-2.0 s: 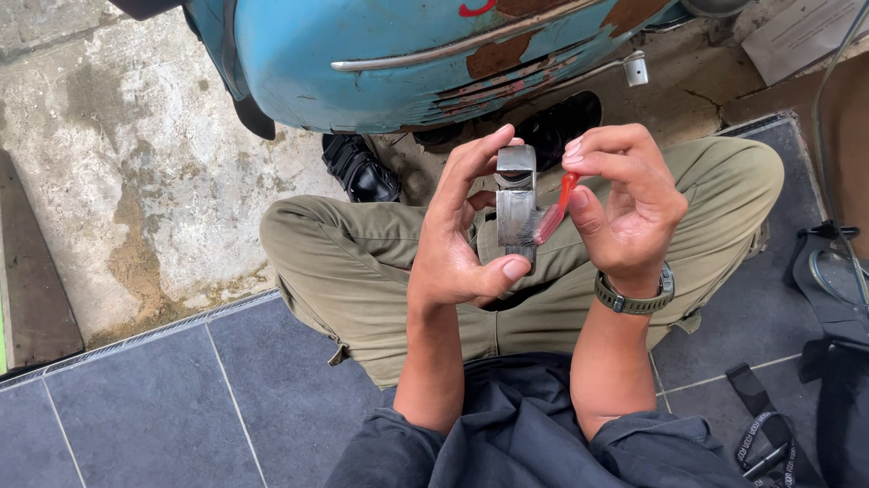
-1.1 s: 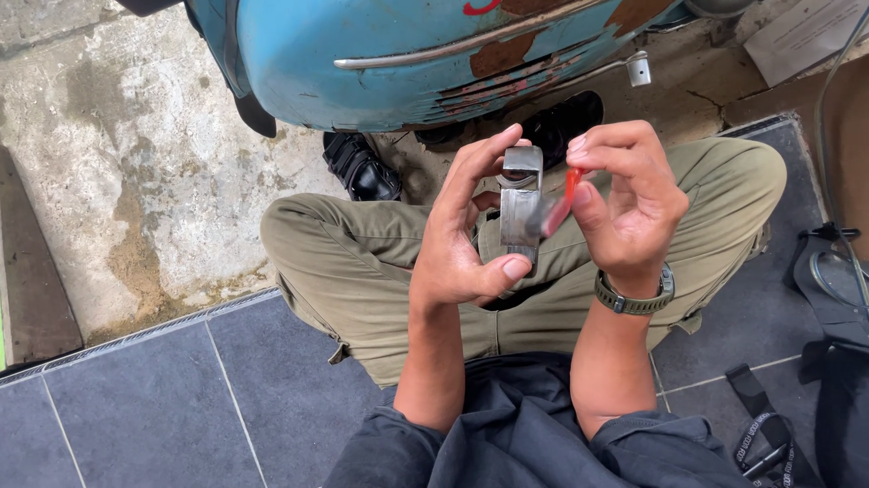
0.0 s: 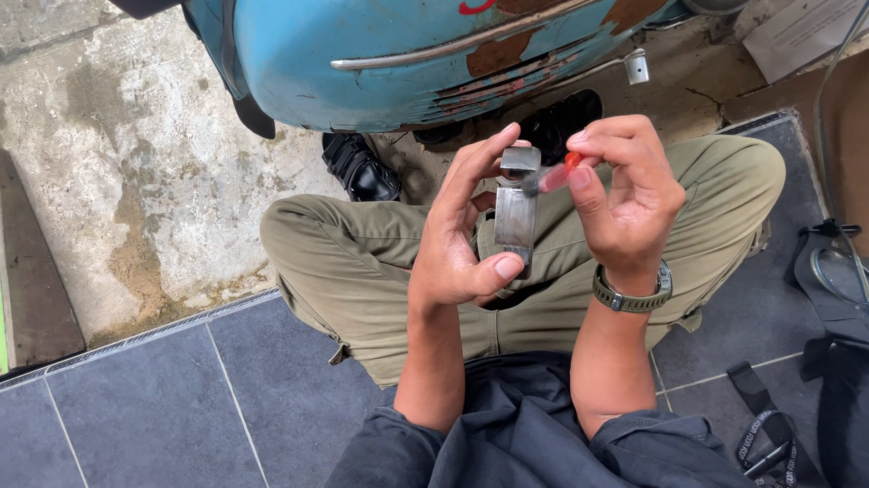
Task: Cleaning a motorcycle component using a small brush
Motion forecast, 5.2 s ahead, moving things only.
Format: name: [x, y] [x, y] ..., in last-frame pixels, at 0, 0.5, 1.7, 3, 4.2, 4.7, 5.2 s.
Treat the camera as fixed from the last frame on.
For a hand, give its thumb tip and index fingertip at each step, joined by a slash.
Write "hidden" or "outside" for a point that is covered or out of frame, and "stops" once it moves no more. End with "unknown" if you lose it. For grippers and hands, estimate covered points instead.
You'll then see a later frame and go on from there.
small red brush: [555, 175] [553, 193] [553, 195] [551, 164] [544, 157] [542, 165] [551, 148]
left hand: [525, 267]/[509, 128] [517, 257]/[503, 122] [515, 263]/[507, 129] [513, 264]/[510, 128] [510, 245]/[503, 117] [499, 246]/[501, 116] [504, 255]/[506, 123]
right hand: [571, 168]/[571, 146] [566, 177]/[565, 154] [567, 179]/[566, 156] [565, 163]/[563, 143] [564, 153]/[562, 137] [559, 159]/[561, 139] [565, 150]/[564, 132]

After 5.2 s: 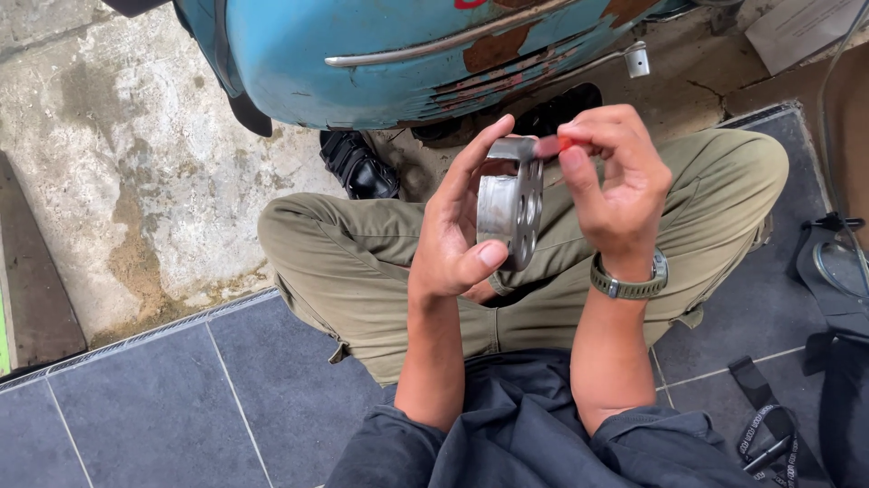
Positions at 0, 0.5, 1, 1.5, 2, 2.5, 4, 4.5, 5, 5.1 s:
round perforated metal clutch basket: [511, 201] [510, 203] [506, 204] [510, 217] [508, 208] [494, 210] [434, 143] [432, 145] [442, 150] [442, 150]
small red brush: [550, 145] [553, 152] [548, 159] [555, 138] [542, 162] [550, 141] hidden hidden outside outside
left hand: [503, 255]/[504, 119] [505, 262]/[509, 121] [508, 263]/[507, 121] [495, 288]/[506, 134] [498, 271]/[506, 123] [466, 261]/[494, 127] [419, 198]/[412, 70] [417, 201]/[406, 72] [418, 191]/[425, 77] [412, 186]/[425, 80]

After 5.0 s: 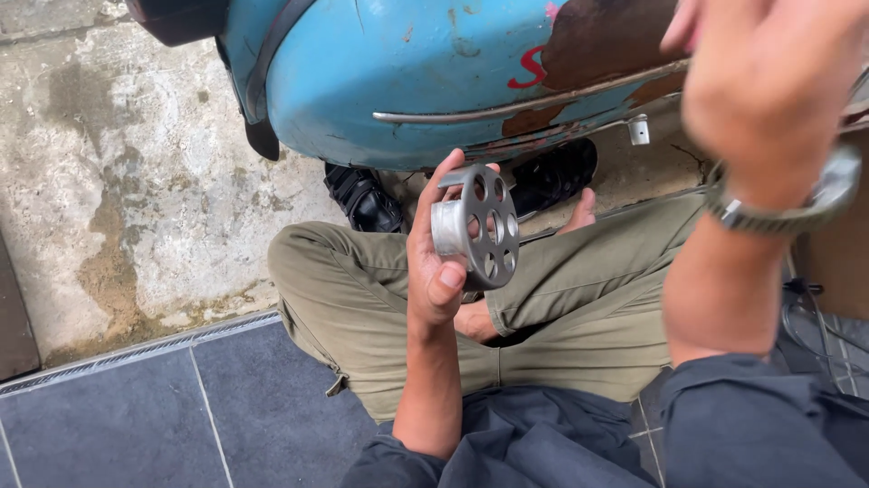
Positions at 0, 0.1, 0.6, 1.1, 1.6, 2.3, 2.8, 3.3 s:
round perforated metal clutch basket: [477, 226] [475, 226] [498, 218] [494, 234] [494, 241] [495, 225] [482, 216] [483, 218]
small red brush: [691, 35] [653, 46] [534, 192] [556, 208] [547, 236] [572, 202] [558, 242] [562, 231]
left hand: [459, 271]/[458, 152] [454, 266]/[457, 153] [459, 249]/[465, 157] [448, 263]/[470, 158] [431, 276]/[450, 163] [441, 271]/[433, 165] [431, 248]/[442, 180] [449, 254]/[448, 183]
right hand: outside/[664, 84] [624, 63]/[612, 60] [557, 218]/[534, 169] [578, 219]/[546, 174] [576, 235]/[542, 183] [595, 216]/[552, 178] [583, 232]/[538, 193] [584, 226]/[546, 202]

